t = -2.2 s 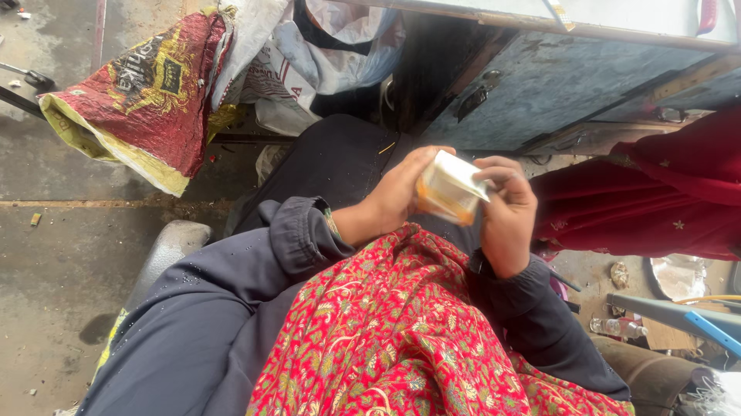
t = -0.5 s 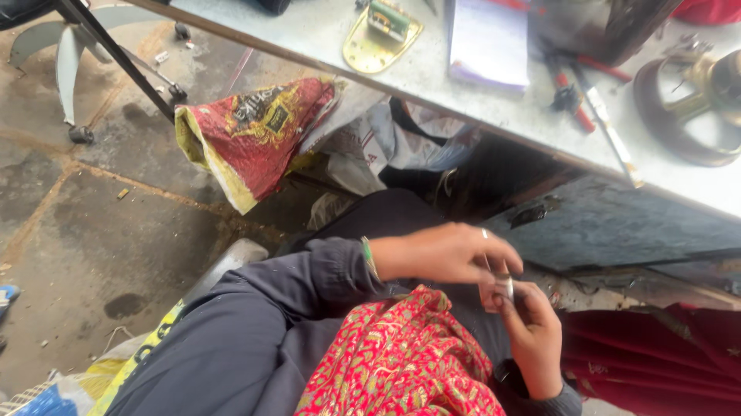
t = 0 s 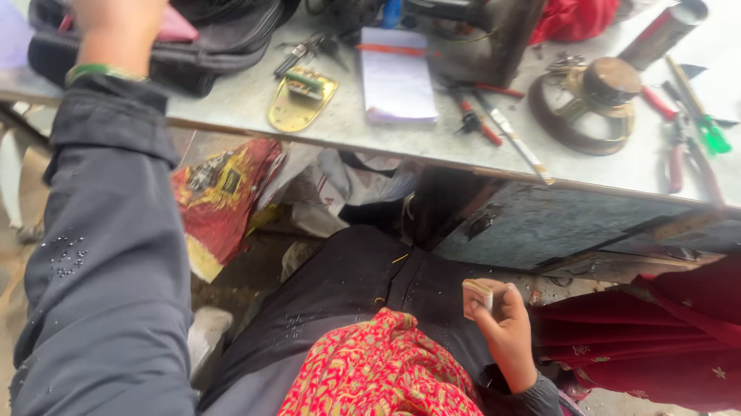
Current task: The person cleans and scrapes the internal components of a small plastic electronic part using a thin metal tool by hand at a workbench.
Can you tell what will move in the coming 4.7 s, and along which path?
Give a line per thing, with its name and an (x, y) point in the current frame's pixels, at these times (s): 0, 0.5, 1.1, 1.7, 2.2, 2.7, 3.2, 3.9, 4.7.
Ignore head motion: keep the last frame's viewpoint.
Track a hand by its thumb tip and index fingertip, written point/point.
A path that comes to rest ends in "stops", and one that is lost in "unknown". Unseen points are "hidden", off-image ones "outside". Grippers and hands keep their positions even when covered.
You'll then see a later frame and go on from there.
folded banknotes: (478, 299) (480, 287) (487, 314) (519, 287) (503, 292) (535, 305) (500, 288) (512, 295) (472, 275)
pink zippered purse: hidden outside (445, 267) (473, 275) (455, 268) (473, 275) (451, 251) (441, 236) (453, 245)
right hand: (476, 301)/(477, 287) (477, 290)/(472, 272) (500, 331)/(491, 308) (527, 290)/(524, 265) (512, 294)/(496, 279) (545, 306)/(531, 288) (506, 288)/(498, 269) (511, 298)/(504, 287) (470, 273)/(464, 262)

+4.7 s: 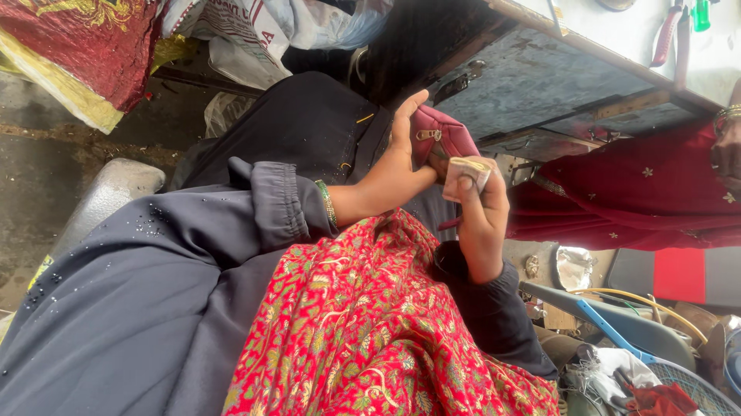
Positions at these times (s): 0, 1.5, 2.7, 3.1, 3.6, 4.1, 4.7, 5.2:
folded banknotes: (467, 178) (436, 159) hidden hidden hidden hidden hidden hidden
pink zippered purse: (441, 139) (445, 139) (430, 147) (433, 189) (421, 206) (442, 185) (476, 172) hidden
left hand: (435, 170)/(420, 92) (426, 171)/(411, 101) (428, 137)/(427, 127) (439, 168)/(436, 158) (437, 171)/(440, 172) (430, 144)/(437, 155) (434, 159)/(442, 159) outside
right hand: (465, 176)/(458, 162) (437, 171)/(448, 167) (427, 182)/(434, 175) (453, 178)/(462, 153) (454, 187)/(460, 179) (407, 241)/(405, 219) (462, 192)/(521, 144) (578, 204)/(657, 167)

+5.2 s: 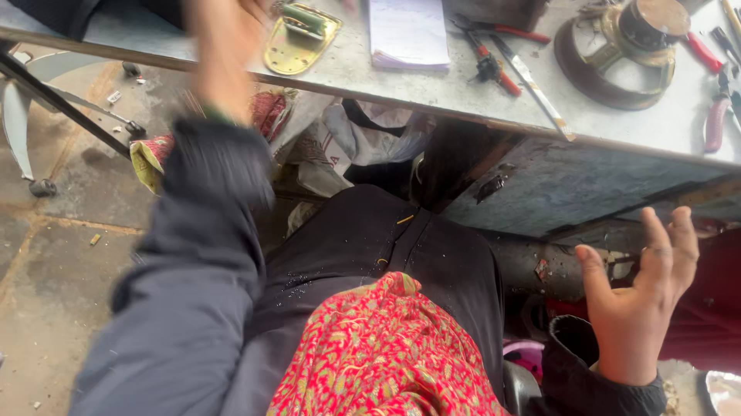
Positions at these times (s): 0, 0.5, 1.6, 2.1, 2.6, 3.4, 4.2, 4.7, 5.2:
small black rotary switch: (487, 69) (487, 69) (487, 69) (497, 90) (467, 184) (457, 185) hidden hidden hidden
left hand: (266, 15)/(266, 5) (249, 28)/(242, 14) (373, 101)/(378, 89) (426, 109)/(433, 81) (445, 173)/(477, 154) (449, 215)/(460, 184) unknown
right hand: (572, 254)/(638, 214) (653, 266)/(615, 202) (498, 111)/(528, 79) (493, 104)/(508, 87) (451, 203)/(481, 183) (478, 241)/(517, 215) outside outside outside

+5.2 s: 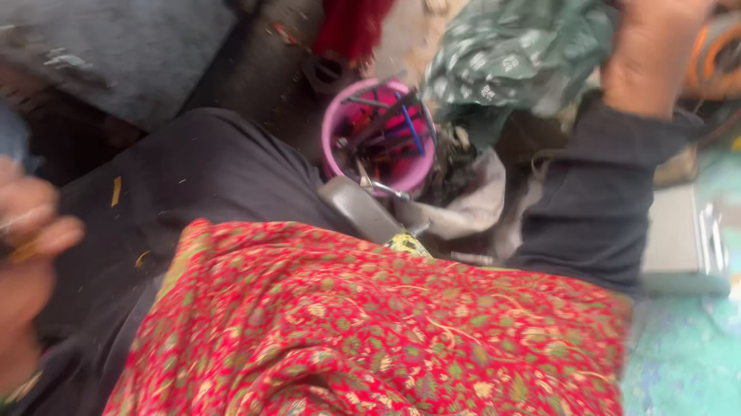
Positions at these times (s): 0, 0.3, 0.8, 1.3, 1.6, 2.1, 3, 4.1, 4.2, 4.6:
green patterned cloth: (521, 55) (113, 224) (108, 158) (193, 304) (226, 269) (147, 271) (66, 195) (84, 293) (86, 289) (88, 299)
left hand: (117, 229)/(75, 184) (177, 191)/(51, 85) outside outside outside (45, 253)/(37, 249) outside (188, 181)/(213, 162) (198, 186)/(224, 162) (211, 214)/(231, 175)
right hand: (645, 23)/(657, 10) (309, 184)/(238, 17) (332, 71)/(326, 56) (491, 197)/(474, 186) (463, 221)/(448, 213) (407, 146)/(394, 133) (368, 4)/outside (218, 230)/(165, 224) (230, 230)/(177, 209) (218, 223)/(179, 208)

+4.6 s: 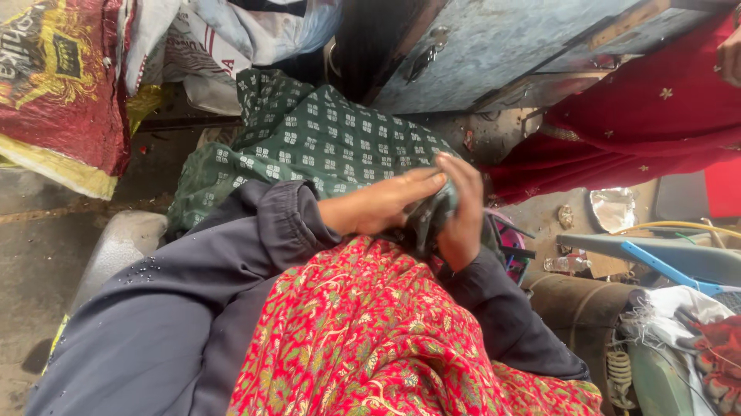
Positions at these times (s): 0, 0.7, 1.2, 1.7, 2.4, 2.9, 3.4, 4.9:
small black rotary switch: hidden (396, 159) (395, 173) (400, 186) (400, 185) (409, 173) (420, 161) (423, 207)
green patterned cloth: (330, 144) (316, 149) (344, 155) (370, 145) (362, 136) (346, 136) (311, 129) (311, 129)
red-handled knife: hidden hidden outside outside outside (575, 63) (450, 148) (461, 200)
left hand: (437, 180)/(444, 171) (383, 147)/(404, 164) (388, 143)/(406, 173) (392, 174)/(404, 179) (397, 174)/(408, 182) (405, 152)/(423, 158) (423, 177)/(439, 143) (432, 230)/(464, 167)
right hand: (440, 189)/(445, 161) (397, 211)/(395, 188) (596, 21)/(599, 6) outside outside (542, 96)/(547, 78) (432, 184)/(439, 167) (457, 204)/(458, 194)

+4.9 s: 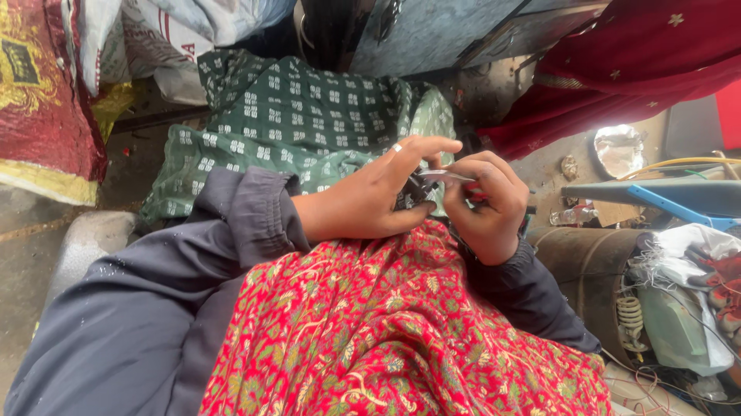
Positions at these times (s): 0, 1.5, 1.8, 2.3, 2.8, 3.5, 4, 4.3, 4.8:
small black rotary switch: (417, 186) (379, 151) (379, 153) (388, 150) (392, 146) (403, 144) (392, 136) (395, 145) (404, 164)
red-handled knife: (452, 178) (434, 173) (434, 175) (438, 173) (441, 173) (450, 152) (445, 159) (441, 158) (460, 145)
left hand: (429, 208)/(455, 142) (360, 112)/(406, 137) (361, 113)/(405, 139) (370, 126)/(406, 136) (376, 130)/(408, 133) (400, 150)/(418, 124) (399, 151)/(407, 115) (416, 162)/(410, 114) (420, 181)/(409, 105)
right hand: (453, 178)/(454, 168) (455, 187)/(459, 149) (457, 189)/(457, 153) (458, 187)/(461, 154) (460, 188)/(465, 155) (460, 169)/(464, 142) (461, 175)/(466, 147) (454, 172)/(457, 147) (480, 159)/(448, 184)

